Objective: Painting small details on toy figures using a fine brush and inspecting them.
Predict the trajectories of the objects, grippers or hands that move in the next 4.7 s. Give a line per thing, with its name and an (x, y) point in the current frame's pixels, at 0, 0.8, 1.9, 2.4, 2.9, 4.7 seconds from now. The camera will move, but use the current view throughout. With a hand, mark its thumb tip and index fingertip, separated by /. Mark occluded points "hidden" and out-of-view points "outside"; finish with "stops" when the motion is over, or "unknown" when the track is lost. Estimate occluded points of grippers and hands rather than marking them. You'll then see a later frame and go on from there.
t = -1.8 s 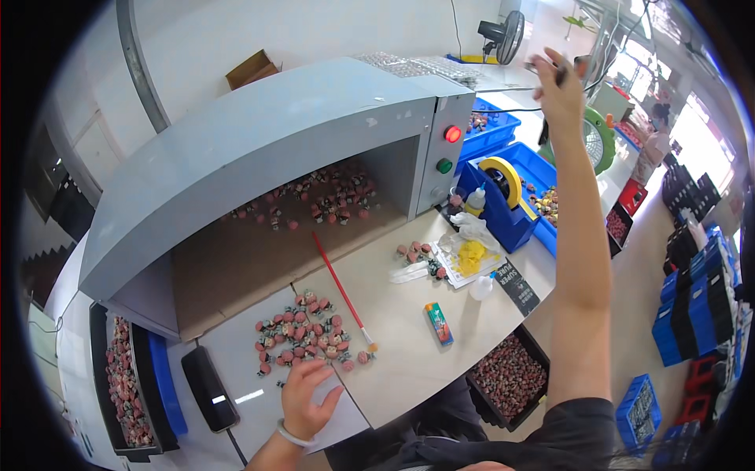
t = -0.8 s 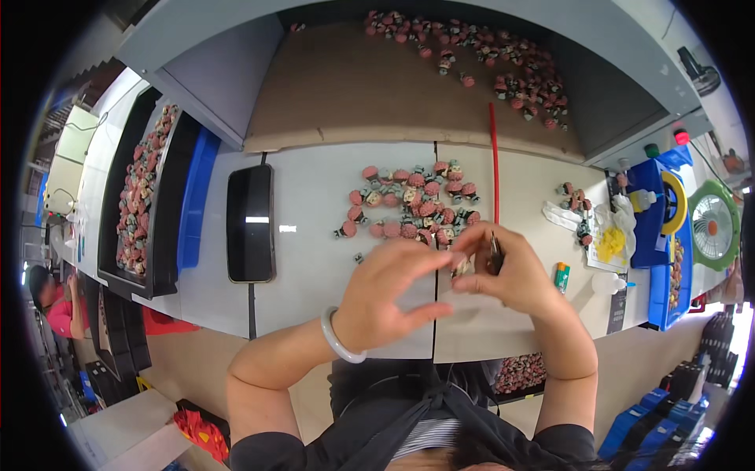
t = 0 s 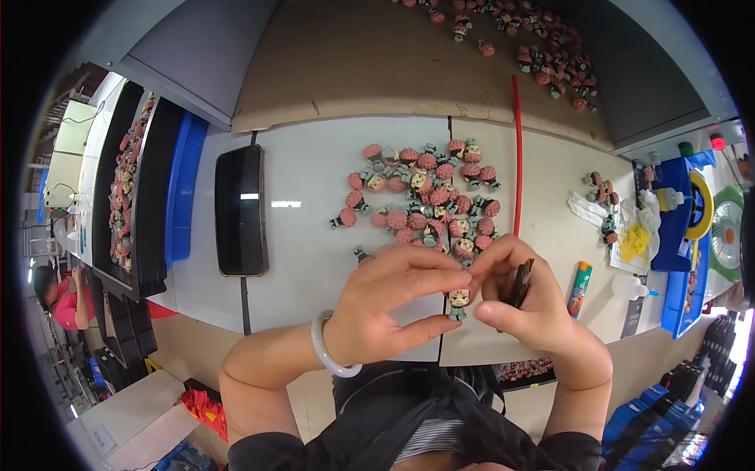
black utility knife: (520, 286) (558, 301) (548, 332) (560, 322) (546, 337) (545, 288)
pink-haired toy figure: (459, 301) (438, 286) (448, 291) stops
left hand: (449, 324)/(463, 279) (434, 307)/(442, 262) (435, 313)/(449, 270) stops
right hand: (473, 313)/(475, 274) (530, 285)/(528, 250) (468, 330)/(487, 305) (481, 335)/(500, 304) (467, 343)/(491, 309) (477, 319)/(484, 296)

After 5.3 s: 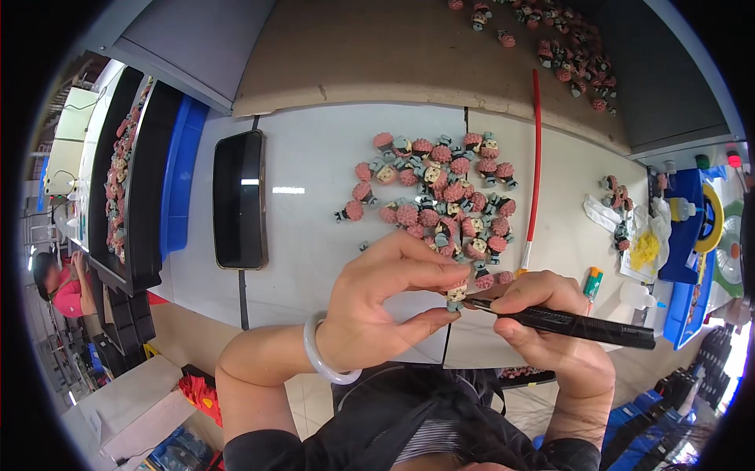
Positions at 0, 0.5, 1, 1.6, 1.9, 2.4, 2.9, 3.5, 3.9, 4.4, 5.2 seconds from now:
black utility knife: (564, 323) (559, 343) (560, 315) (582, 332) (622, 272) (588, 312) (593, 317) (568, 335) (569, 328) (578, 314) (597, 302)
pink-haired toy figure: (455, 294) (458, 294) (456, 291) (451, 285) (448, 280) (458, 284) (457, 291) (459, 300) (458, 302) (459, 306) (458, 283)
left hand: (443, 319)/(460, 274) (443, 316)/(462, 274) (444, 315)/(459, 271) (446, 317)/(453, 265) (441, 314)/(443, 262) (442, 317)/(447, 264) (445, 326)/(449, 269) (443, 322)/(461, 286) (439, 321)/(463, 290) (450, 331)/(469, 294) (447, 321)/(467, 264)
right hand: (485, 337)/(504, 306) (478, 338)/(501, 315) (488, 327)/(497, 302) (525, 325)/(534, 305) (585, 253)/(580, 250) (539, 301)/(548, 265) (544, 328)/(533, 287) (480, 337)/(501, 310) (484, 333)/(504, 309) (490, 324)/(506, 307) (513, 310)/(525, 292)

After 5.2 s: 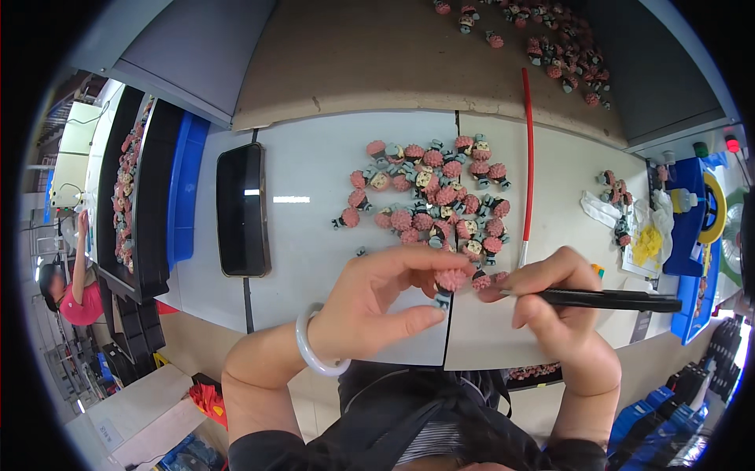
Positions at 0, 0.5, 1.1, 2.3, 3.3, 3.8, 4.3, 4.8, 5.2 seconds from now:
black utility knife: (590, 299) (541, 359) (530, 362) (519, 363) (517, 364) (511, 368) (514, 368) (531, 360) (598, 303)
pink-haired toy figure: (448, 285) (447, 298) (452, 299) (448, 301) (448, 305) (445, 306) (447, 305) (449, 305) (444, 294)
left hand: (440, 323)/(457, 266) (439, 289)/(464, 271) (449, 324)/(463, 272) (451, 329)/(459, 276) (451, 334)/(458, 282) (451, 332)/(457, 279) (453, 333)/(460, 281) (450, 331)/(464, 279) (440, 313)/(458, 267)
right hand: (504, 310)/(516, 292) (471, 344)/(498, 318) (464, 342)/(488, 321) (457, 341)/(484, 322) (456, 347)/(483, 327) (454, 351)/(480, 330) (455, 346)/(482, 330) (467, 339)/(492, 325) (527, 276)/(545, 268)

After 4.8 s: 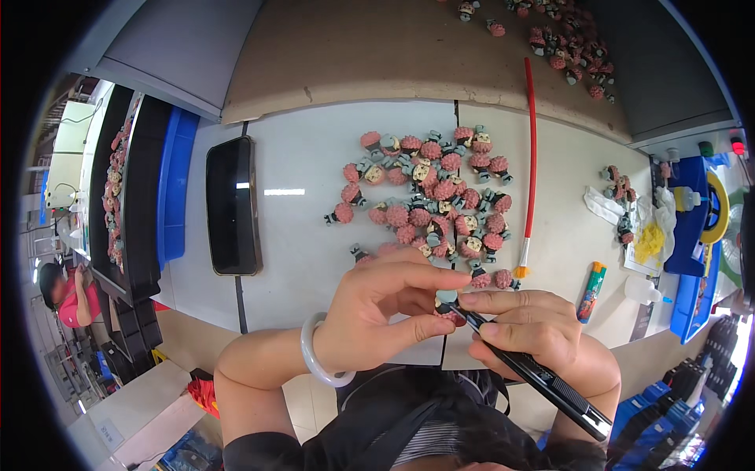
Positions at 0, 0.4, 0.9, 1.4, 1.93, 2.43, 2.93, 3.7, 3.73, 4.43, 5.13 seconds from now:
black utility knife: (534, 371) (606, 309) (554, 165) stops
red-handled paintbrush: (533, 167) (533, 167) (533, 167) (600, 374) (625, 324) (553, 161) (520, 165) (520, 165) (520, 165) (503, 158) (510, 160)
pink-haired toy figure: (447, 306) (442, 295) (446, 284) (450, 289) (454, 287) (455, 288) (157, 197) hidden hidden hidden hidden
left hand: (447, 333)/(463, 279) (437, 315)/(456, 266) (440, 310)/(446, 253) (448, 308)/(455, 265) (445, 306)/(457, 269) (446, 307)/(459, 273) (165, 235)/(132, 182) (426, 205)/(451, 191) (423, 213)/(448, 197) (434, 297)/(454, 264) (441, 324)/(429, 279)
right hand: (466, 342)/(492, 329) (529, 277)/(548, 268) (537, 213)/(560, 212) (516, 317)/(535, 309) (534, 279)/(551, 281) (536, 239)/(557, 246) (549, 197)/(562, 204) (548, 194)/(562, 198) (548, 195)/(561, 199) (521, 222)/(534, 220) (519, 226)/(533, 224)

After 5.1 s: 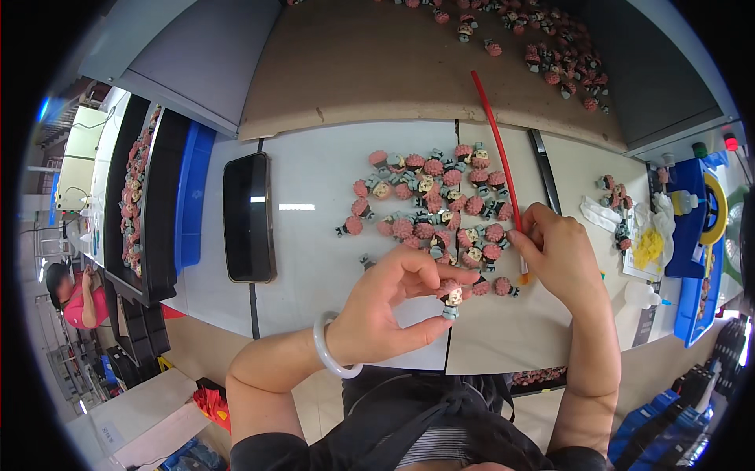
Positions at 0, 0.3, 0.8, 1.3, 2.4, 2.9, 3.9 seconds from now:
red-handled paintbrush: (506, 174) (507, 173) (505, 174) (507, 175) (583, 255) (518, 183) (519, 187)
pink-haired toy figure: (449, 299) (452, 308) (447, 304) (448, 296) (444, 290) (453, 284) hidden
left hand: (443, 327)/(431, 284) (445, 336)/(460, 288) (442, 333)/(456, 285) (440, 317)/(451, 275) (441, 321)/(444, 271) (439, 317)/(458, 256) (404, 241)/(415, 220)
right hand: (517, 236)/(531, 234) (518, 236)/(531, 236) (517, 237)/(530, 235) (518, 236)/(531, 235) (517, 266)/(525, 266) (521, 243)/(532, 225) (524, 232)/(533, 219)

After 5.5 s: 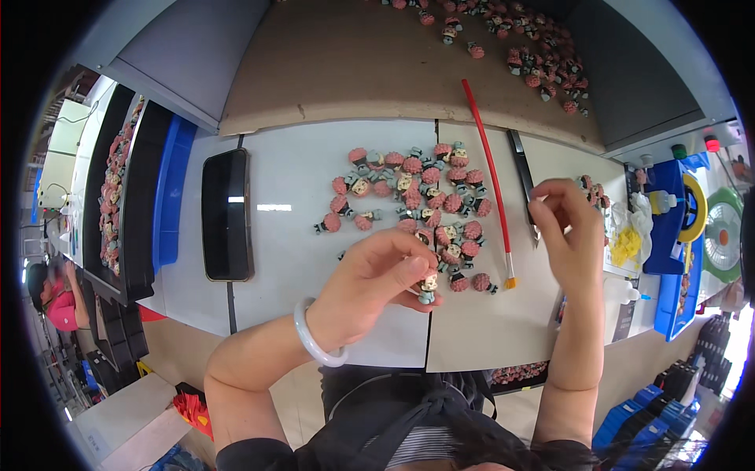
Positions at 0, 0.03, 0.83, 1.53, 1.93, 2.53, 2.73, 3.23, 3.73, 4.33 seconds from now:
black utility knife: (524, 183) (524, 183) (524, 173) (516, 256) (461, 300) (458, 308) (460, 307) (459, 308) hidden hidden
pink-haired toy figure: (427, 285) (427, 286) (442, 300) (441, 296) (440, 302) stops
left hand: (425, 263)/(427, 261) (422, 263)/(425, 264) (438, 338)/(452, 277) (438, 332)/(444, 271) (440, 342)/(447, 278) (437, 347)/(451, 289) stops
right hand: (519, 222)/(531, 200) (529, 207)/(541, 191) (538, 204)/(547, 196) (501, 274)/(489, 232) (454, 311)/(472, 291) (450, 325)/(475, 304) (451, 326)/(475, 305) (448, 323)/(473, 306) stops

